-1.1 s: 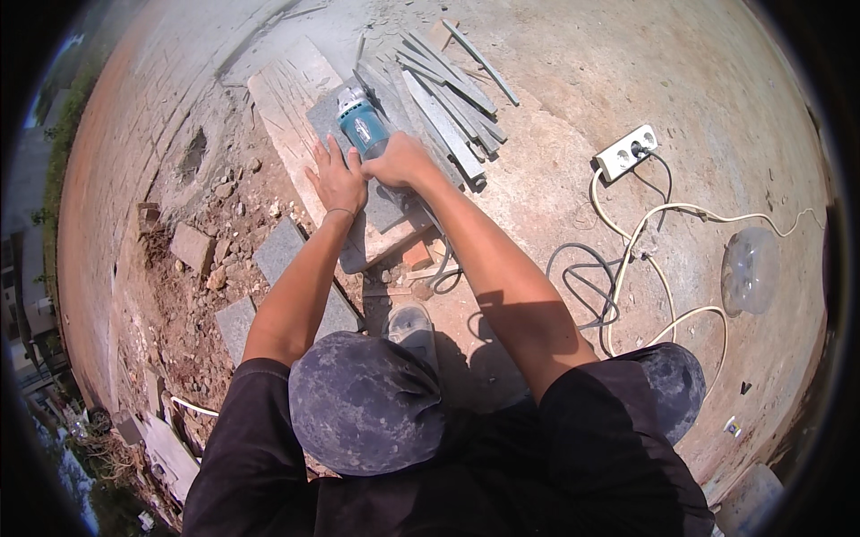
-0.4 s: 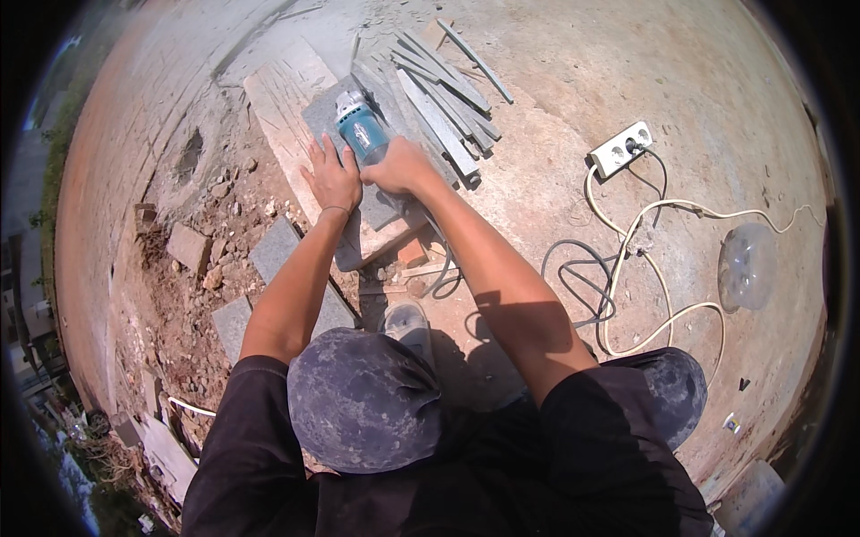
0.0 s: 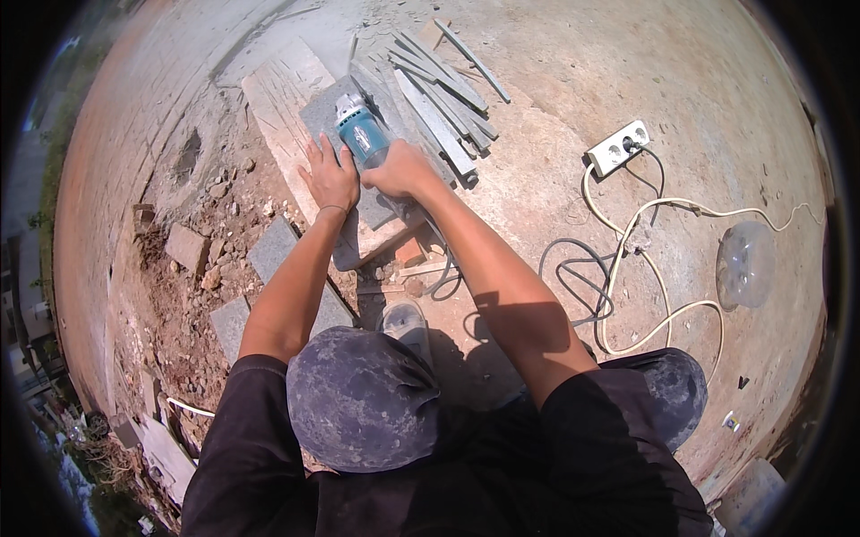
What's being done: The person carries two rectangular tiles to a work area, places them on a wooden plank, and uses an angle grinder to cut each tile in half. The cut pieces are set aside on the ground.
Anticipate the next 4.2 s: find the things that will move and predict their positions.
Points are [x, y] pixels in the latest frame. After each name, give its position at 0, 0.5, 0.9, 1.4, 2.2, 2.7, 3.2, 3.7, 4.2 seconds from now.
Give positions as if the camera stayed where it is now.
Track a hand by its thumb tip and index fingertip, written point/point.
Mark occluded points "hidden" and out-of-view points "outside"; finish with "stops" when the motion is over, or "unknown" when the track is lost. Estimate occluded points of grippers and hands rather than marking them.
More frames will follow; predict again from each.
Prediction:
teal angle grinder: [363, 134] [365, 139] [367, 145] [371, 149] [378, 157] [380, 162] [385, 170] [387, 171] [392, 180]
right hand: [367, 180]/[393, 162] [369, 187]/[395, 166] [373, 194]/[401, 171] [376, 194]/[404, 176] [386, 203]/[412, 185] [391, 207]/[415, 191] [393, 216]/[420, 197] [396, 219]/[422, 199] [401, 232]/[428, 207]

